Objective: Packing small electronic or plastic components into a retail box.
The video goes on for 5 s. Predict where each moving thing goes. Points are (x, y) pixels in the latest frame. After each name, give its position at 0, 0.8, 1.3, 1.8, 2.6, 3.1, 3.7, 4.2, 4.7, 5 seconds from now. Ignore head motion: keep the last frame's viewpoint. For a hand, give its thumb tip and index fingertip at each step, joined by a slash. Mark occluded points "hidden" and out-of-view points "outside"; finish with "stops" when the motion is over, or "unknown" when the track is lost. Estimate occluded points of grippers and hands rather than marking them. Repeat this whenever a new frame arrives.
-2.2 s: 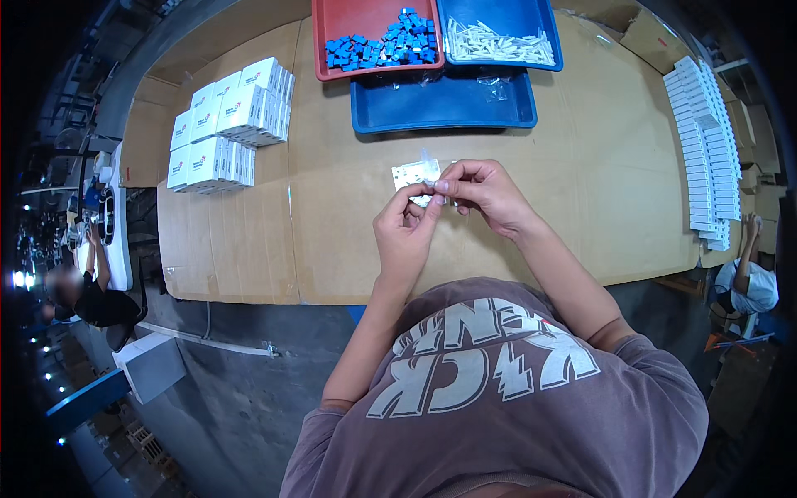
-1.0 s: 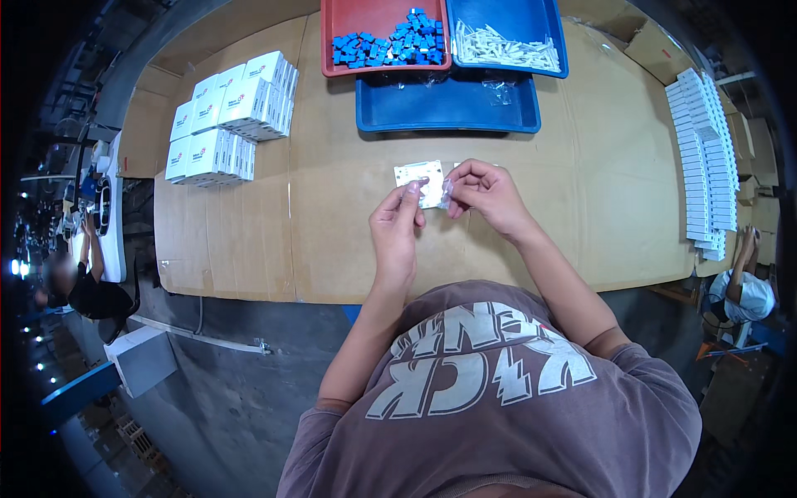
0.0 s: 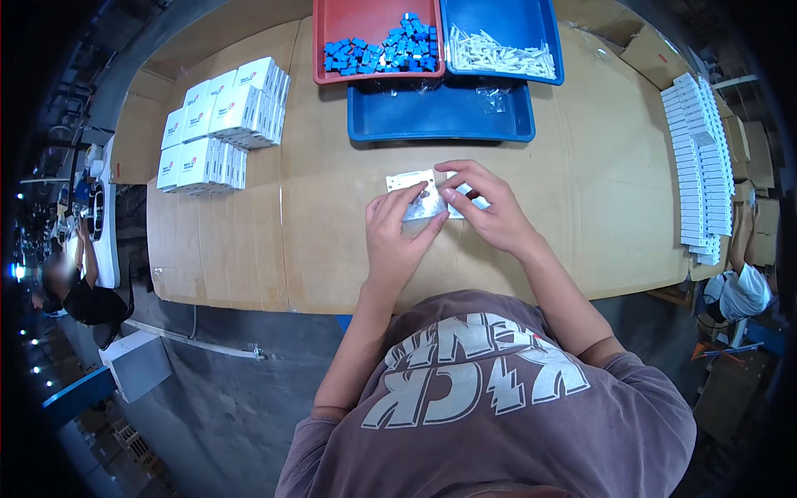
small clear zip bag: (426, 202) (432, 216) (419, 224) (405, 220) (440, 214) (440, 214) (446, 221) (433, 218) (425, 219) (421, 216)
small metal screw: hidden hidden hidden (498, 62) (441, 196) (442, 233) (444, 237) (435, 233) (427, 235) (426, 233)
left hand: (441, 217)/(426, 189) (436, 225)/(435, 208) (428, 225)/(430, 214) (388, 203)/(423, 204) (426, 192)/(454, 200) (428, 193)/(457, 202) (434, 203)/(459, 208) (414, 194)/(452, 202) (403, 198)/(441, 204) (397, 198)/(435, 199)
right hand: (447, 194)/(446, 188) (489, 71)/(490, 68) (480, 57)/(484, 57) (494, 63)/(495, 62) (450, 196)/(445, 190) (450, 189)/(444, 199) (439, 204)/(429, 209) (483, 86)/(476, 84) (489, 62)/(492, 65) (503, 51)/(507, 53)

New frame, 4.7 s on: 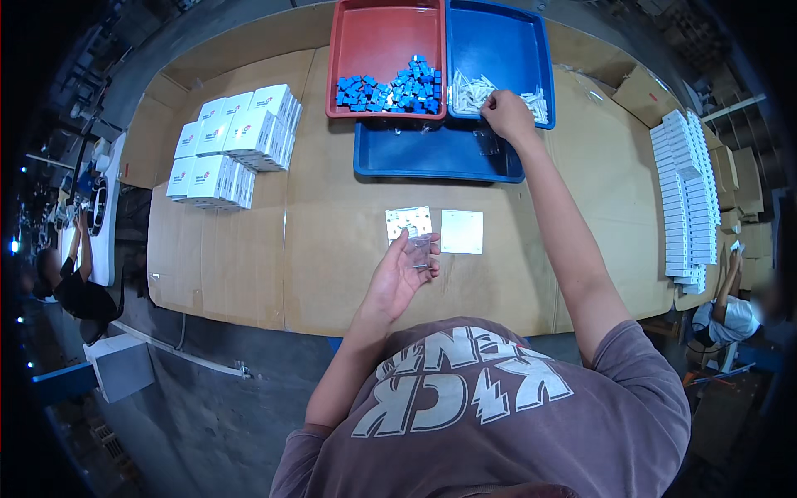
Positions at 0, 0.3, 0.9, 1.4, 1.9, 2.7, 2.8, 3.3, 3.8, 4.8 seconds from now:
small clear zip bag: (420, 251) (417, 249) (423, 246) (428, 249) (434, 255) (434, 261) (434, 261) (431, 257) (429, 264) (418, 252)
white plastic wall plug: hidden (506, 99) (442, 205) (440, 223) (438, 259) (435, 267) (433, 270) (429, 268) (428, 274) (418, 264)
left hand: (402, 231)/(435, 239) (396, 231)/(430, 234) (402, 223)/(440, 228) (411, 228)/(447, 237) (427, 235)/(452, 245) (418, 236)/(449, 239) (416, 236)/(447, 239) (415, 238)/(447, 242) (413, 240)/(448, 253) (396, 234)/(433, 237)
right hand: (488, 106)/(491, 109) (502, 96)/(505, 98) (453, 200)/(449, 195) (445, 209)/(442, 206) (450, 245)/(442, 245) (433, 241)/(426, 252) (433, 242)/(424, 254) (436, 236)/(427, 250) (477, 126)/(473, 126) (494, 82)/(493, 82)

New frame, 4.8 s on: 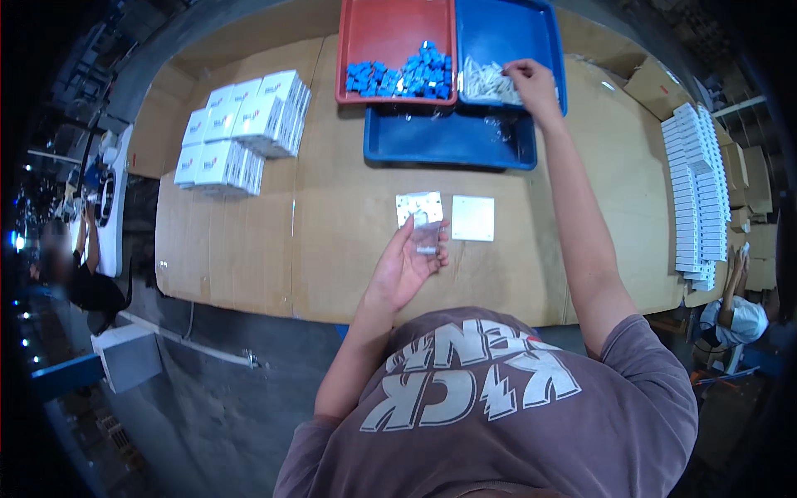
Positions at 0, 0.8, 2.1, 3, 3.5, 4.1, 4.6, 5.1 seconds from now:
left hand: (405, 219)/(443, 223) (418, 214)/(453, 221) (419, 227)/(443, 227) (422, 220)/(450, 226) (419, 218)/(445, 218) (412, 218)/(447, 224) stops
right hand: (503, 68)/(503, 67) (446, 217)/(442, 212) (430, 238)/(431, 240) (453, 252)/(441, 240) (448, 238)/(440, 227) (480, 112)/(476, 107) (487, 80)/(494, 78) (508, 96)/(504, 93)

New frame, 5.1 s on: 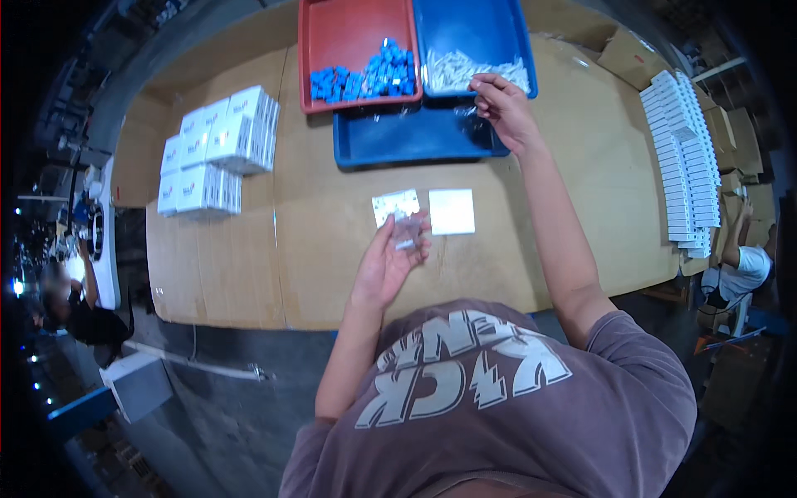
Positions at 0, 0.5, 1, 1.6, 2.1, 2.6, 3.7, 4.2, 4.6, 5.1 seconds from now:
small clear zip bag: (407, 233) (415, 229) (415, 231) (412, 231) (412, 236) (421, 243) (405, 234) (374, 230) (382, 214) (405, 221)
white plastic wall plug: (405, 244) (411, 241) (412, 244) (409, 244) (410, 247) (414, 254) (402, 246) (375, 247) (381, 229) (401, 236)
white plastic wall plug: (474, 85) (435, 192) (413, 213) (413, 235) (411, 244) (413, 252) (401, 241) (374, 242) (380, 225) (402, 232)
long metal screw: hidden hidden hidden hidden hidden hidden hidden (475, 66) (456, 113) (413, 201)
left hand: (388, 220)/(420, 216) (397, 211)/(430, 213) (397, 213)/(427, 213) (395, 214)/(423, 212) (397, 219)/(425, 216) (412, 231)/(436, 231) (392, 225)/(417, 218) (348, 218)/(378, 201) (354, 207)/(385, 193) (383, 210)/(411, 204)
right hand: (476, 84)/(472, 81) (439, 191)/(434, 183) (430, 214)/(423, 208) (416, 216)/(410, 217) (407, 225)/(406, 229) (475, 79)/(472, 72) (470, 77)/(470, 73) (479, 66)/(476, 63) (478, 115)/(472, 106) (432, 184)/(427, 176)

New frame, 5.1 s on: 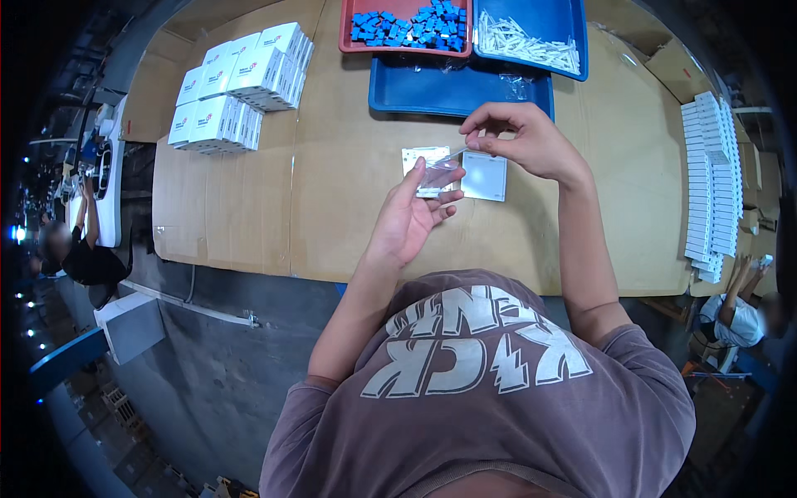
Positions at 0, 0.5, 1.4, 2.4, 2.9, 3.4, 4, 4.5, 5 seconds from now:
long metal screw: (450, 157) (435, 177) hidden hidden hidden hidden hidden hidden hidden
left hand: (414, 162)/(443, 161) (419, 164)/(447, 172) (434, 171)/(457, 170) (416, 165)/(418, 158) (418, 169)/(416, 161) (420, 172)/(418, 163) (417, 169)/(420, 165) (404, 163)/(420, 161) (406, 171)/(414, 165)
right hand: (473, 143)/(468, 134) (445, 168)/(442, 161) (448, 160)/(444, 145) (448, 162)/(446, 155) (441, 164)/(441, 157) (433, 168)/(432, 163) (440, 168)/(440, 165) (445, 168)/(440, 166) (451, 170)/(439, 163)

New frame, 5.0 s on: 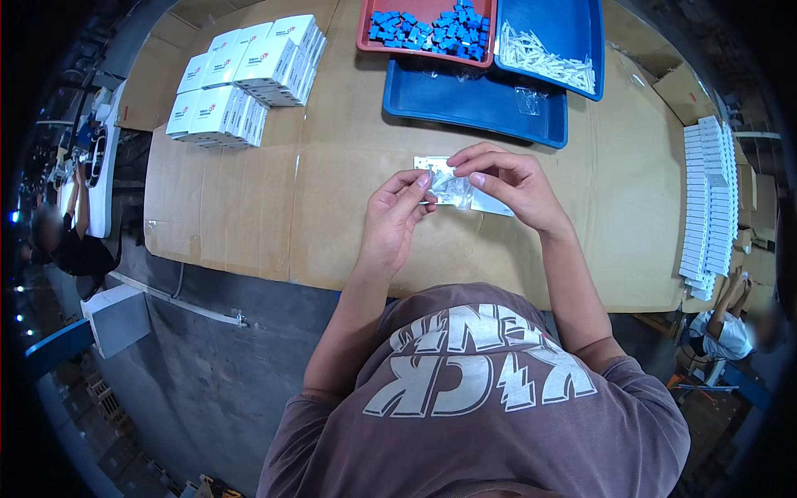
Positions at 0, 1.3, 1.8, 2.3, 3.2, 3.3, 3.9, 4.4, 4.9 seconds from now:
small clear zip bag: (450, 186) (445, 180) (445, 179) (445, 174) (441, 182) (441, 183) (432, 185) (432, 188) (439, 187)
left hand: (420, 181)/(428, 175) (434, 189)/(424, 162) (434, 185)/(427, 167) (434, 187)/(431, 168) (441, 196)/(440, 172) (440, 194)/(440, 173) (423, 183)/(425, 173) (421, 180)/(423, 175) (427, 193)/(427, 180)
right hand: (470, 184)/(458, 176) (454, 191)/(447, 164) (457, 193)/(451, 163) (461, 180)/(450, 157) (459, 177)/(454, 166) (457, 179)/(453, 168) (451, 187)/(453, 177) (446, 198)/(450, 195) (453, 194)/(452, 190)

